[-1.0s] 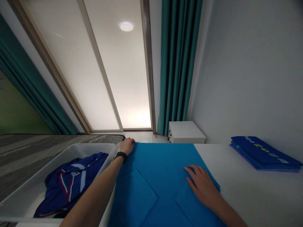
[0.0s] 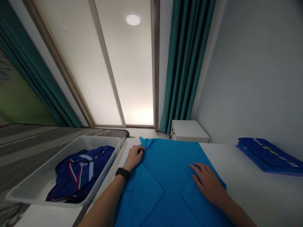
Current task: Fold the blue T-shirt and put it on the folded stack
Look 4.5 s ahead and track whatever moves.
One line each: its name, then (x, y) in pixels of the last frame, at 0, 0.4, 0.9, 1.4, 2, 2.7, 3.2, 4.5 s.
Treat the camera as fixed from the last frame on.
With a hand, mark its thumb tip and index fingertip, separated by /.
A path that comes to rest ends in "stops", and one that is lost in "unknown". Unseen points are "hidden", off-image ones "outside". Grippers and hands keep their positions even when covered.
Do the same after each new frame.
left hand: (142, 150)/(145, 150) (141, 149)/(143, 146) (140, 148)/(141, 145) (140, 147)/(142, 145) (142, 148)/(144, 150) (143, 149)/(145, 148) (144, 149)/(147, 150) (145, 149)/(146, 150)
right hand: (192, 174)/(188, 166) (160, 153)/(155, 153) (145, 144)/(140, 145) (148, 146)/(146, 148) (150, 153)/(144, 149) (150, 154)/(144, 150) (174, 145)/(171, 145) (187, 157)/(187, 159)

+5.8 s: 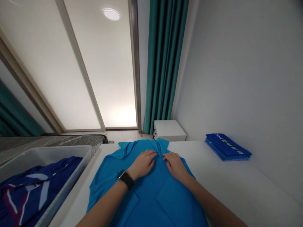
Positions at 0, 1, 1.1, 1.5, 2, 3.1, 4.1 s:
left hand: (153, 160)/(159, 156) (161, 160)/(165, 155) stops
right hand: (169, 161)/(163, 162) (172, 142)/(167, 141) (170, 141)/(167, 143) (168, 141)/(167, 141) (166, 140)/(169, 147) (170, 142)/(174, 148) (170, 142)/(173, 149)

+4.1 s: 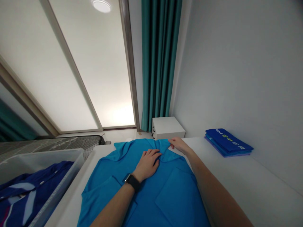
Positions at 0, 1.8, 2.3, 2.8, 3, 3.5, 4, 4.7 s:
light blue T-shirt: (146, 183) (143, 182) (143, 181) (144, 181) (144, 175) (143, 172) (145, 179) (145, 181)
right hand: (168, 140)/(172, 148) (157, 145)/(160, 150) (157, 145)/(160, 150) (165, 138)/(164, 141) (173, 129)/(171, 131) (174, 120)/(172, 120) (176, 132)/(174, 133) (176, 140)/(174, 141)

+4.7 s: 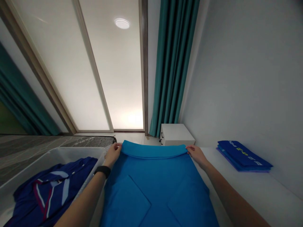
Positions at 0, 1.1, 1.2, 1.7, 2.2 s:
left hand: (122, 146)/(122, 147) (125, 132)/(127, 131) (126, 133)/(128, 132) (130, 140)/(131, 141) (127, 146)/(126, 142)
right hand: (187, 147)/(185, 148) (188, 145)/(185, 142) (188, 147)/(184, 144) (144, 145)/(144, 140) (133, 136)/(133, 136)

